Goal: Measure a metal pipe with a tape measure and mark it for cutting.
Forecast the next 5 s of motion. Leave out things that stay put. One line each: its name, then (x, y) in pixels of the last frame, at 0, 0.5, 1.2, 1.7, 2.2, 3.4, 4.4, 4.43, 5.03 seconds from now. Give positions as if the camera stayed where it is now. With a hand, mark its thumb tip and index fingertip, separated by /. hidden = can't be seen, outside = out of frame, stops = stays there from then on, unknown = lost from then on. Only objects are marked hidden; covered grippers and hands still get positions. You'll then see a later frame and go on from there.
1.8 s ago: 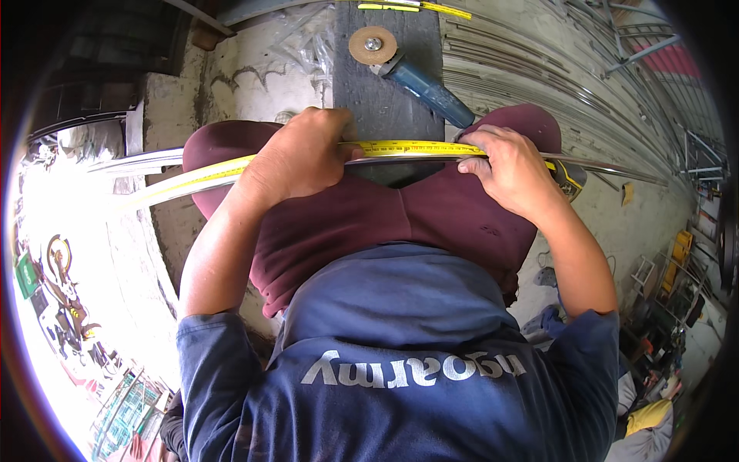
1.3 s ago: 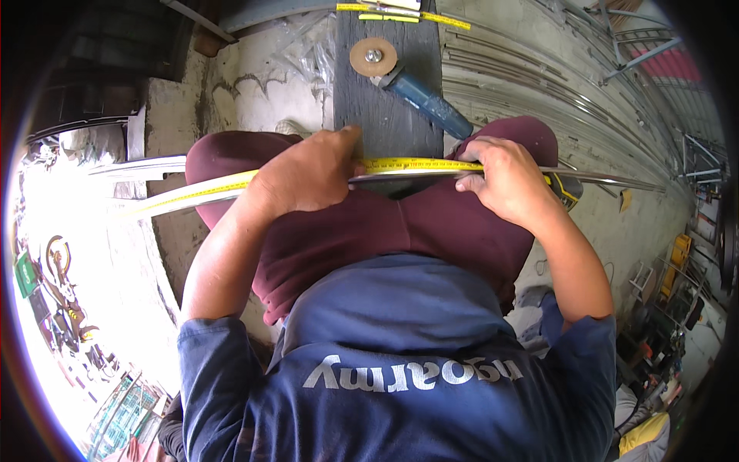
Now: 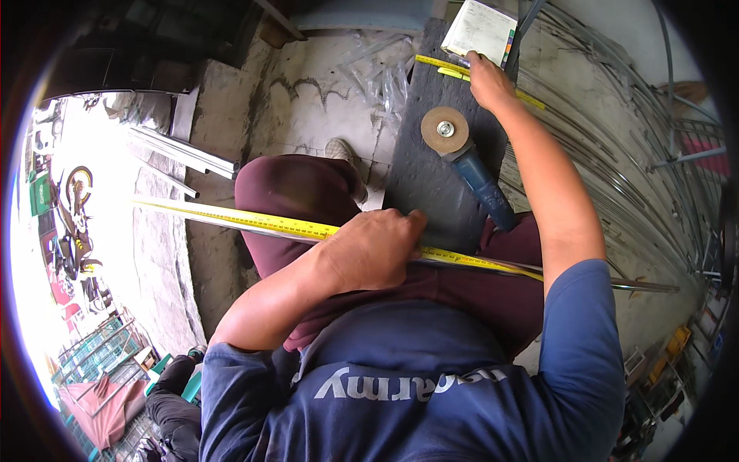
long shiny metal pipe: (421, 262) (337, 235) (333, 235) (337, 234) (333, 233) (339, 228) (422, 261) (425, 264) (434, 268)
yellow and black tape measure: (432, 254) (343, 224) (341, 224) (346, 224) (344, 222) (349, 217) (429, 248) (432, 252) (443, 256)
white marker pen: (464, 64) (475, 69) (472, 72) (475, 73) (499, 119) (475, 303) (527, 362) (525, 367) (474, 340)
right hand: (468, 71)/(469, 63) (475, 73)/(478, 72) (476, 77)/(481, 78) (474, 75)/(481, 78) (494, 107)/(489, 94) (472, 267)/(486, 253) (502, 313)/(520, 271) (508, 316)/(520, 276) (450, 292)/(465, 300)

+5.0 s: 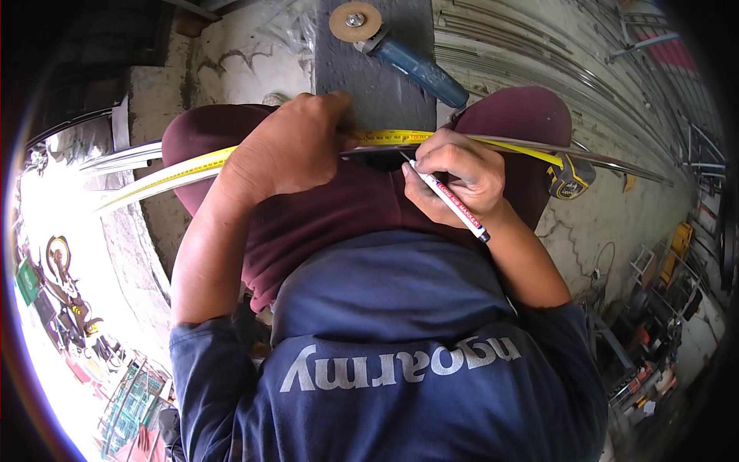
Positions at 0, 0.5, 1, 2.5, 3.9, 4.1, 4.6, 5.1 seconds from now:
yellow and black tape measure: (390, 137) (388, 136) (385, 137) (388, 137) (583, 176) (534, 114) (515, 81) (512, 69)
white marker pen: (448, 199) (441, 199) (436, 198) (438, 204) (583, 202) (549, 136) (537, 80) (532, 68)
left hand: (338, 138)/(334, 126) (338, 138)/(332, 129) (339, 137)/(335, 128) (334, 139)/(332, 129) (292, 139)/(288, 128) (338, 93)/(327, 83) (253, 81)/(257, 77) (289, 60)/(296, 56)
right hand: (408, 169)/(426, 167) (408, 164)/(431, 167) (401, 160)/(425, 166) (402, 166)/(427, 171) (548, 178)/(594, 182) (507, 127)/(560, 96) (501, 93)/(539, 61) (500, 83)/(537, 54)

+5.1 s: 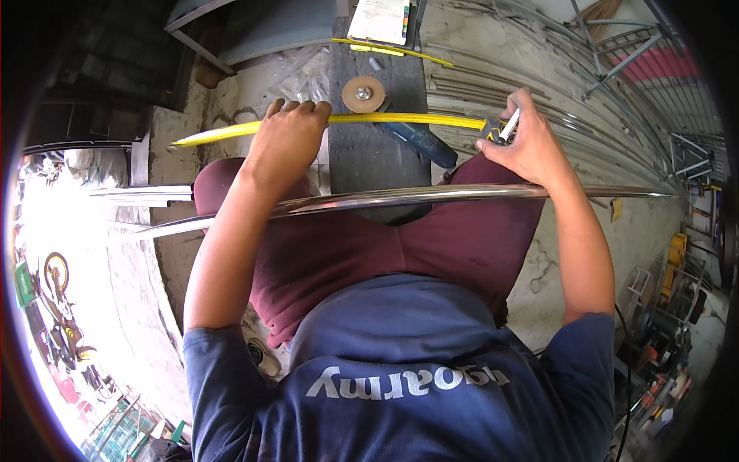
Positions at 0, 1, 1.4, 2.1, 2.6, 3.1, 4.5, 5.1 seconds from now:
long shiny metal pipe: (393, 196) (393, 196) (393, 196) (400, 215) (394, 197) (309, 181) (299, 196) (307, 189)
yellow and black tape measure: (492, 131) (468, 151) (472, 144) (404, 86) (396, 82) stops
white marker pen: (509, 126) (481, 161) (485, 152) (397, 61) (447, 160) (446, 177) (357, 121) (355, 93)
short yellow tape strip: (393, 47) (387, 52) (410, 19) (251, 231) (237, 221) (211, 216) (329, 166) (331, 160)
left hand: (312, 126)/(317, 123) (429, 89)/(428, 72) (437, 60)/(457, 55) (316, 225)/(323, 213) (304, 207)/(308, 189) (275, 190)/(278, 173) (305, 111)/(281, 65) (353, 212)/(352, 189)
right hand: (484, 143)/(513, 113) (456, 167)/(485, 136) (458, 161)/(488, 131) (390, 73)/(421, 55) (426, 173)/(448, 148) (422, 173)/(441, 148) (326, 175)/(350, 131) (322, 152)/(343, 110)

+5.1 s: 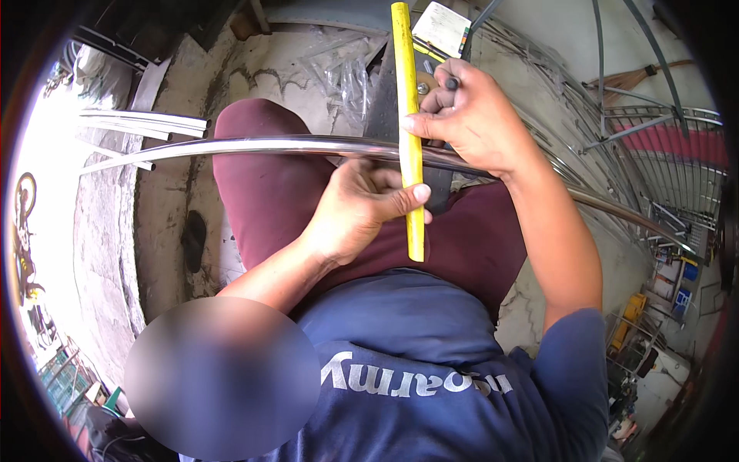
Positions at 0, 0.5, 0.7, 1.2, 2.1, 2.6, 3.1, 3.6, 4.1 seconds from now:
long shiny metal pipe: (387, 150) (382, 140) (377, 136) (397, 119) (385, 120) (385, 117) (390, 103) (385, 133) (385, 135)
white marker pen: (451, 83) (438, 92) (470, 138) (481, 139) (479, 136) (483, 136) (496, 116) (491, 152) (487, 152)
short yellow tape strip: (409, 133) (404, 146) (397, 139) (380, 121) (402, 120) (404, 117) (409, 99) (404, 128) (404, 130)
left hand: (423, 187)/(415, 167) (412, 160)/(398, 118) (406, 145)/(405, 128) (373, 121)/(401, 124) (400, 120)/(422, 142) (406, 120)/(426, 148) (409, 102)/(427, 127) (403, 132)/(423, 161) (403, 135)/(422, 164)
right hand: (404, 122)/(426, 94) (410, 121)/(441, 95) (438, 139)/(472, 117) (460, 136)/(479, 110) (449, 136)/(478, 108) (451, 134)/(478, 107) (456, 120)/(483, 91) (451, 140)/(482, 124) (451, 145)/(483, 127)

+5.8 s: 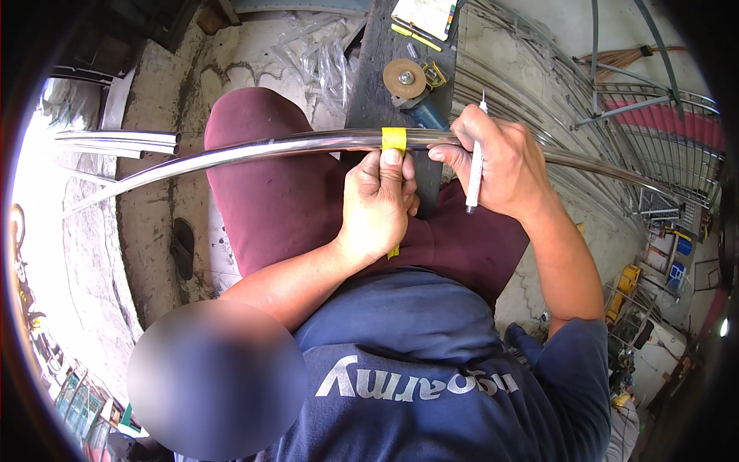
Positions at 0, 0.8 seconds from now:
white marker pen: (476, 164) (553, 170)
right hand: (435, 153)/(472, 143) (521, 165)/(498, 115)

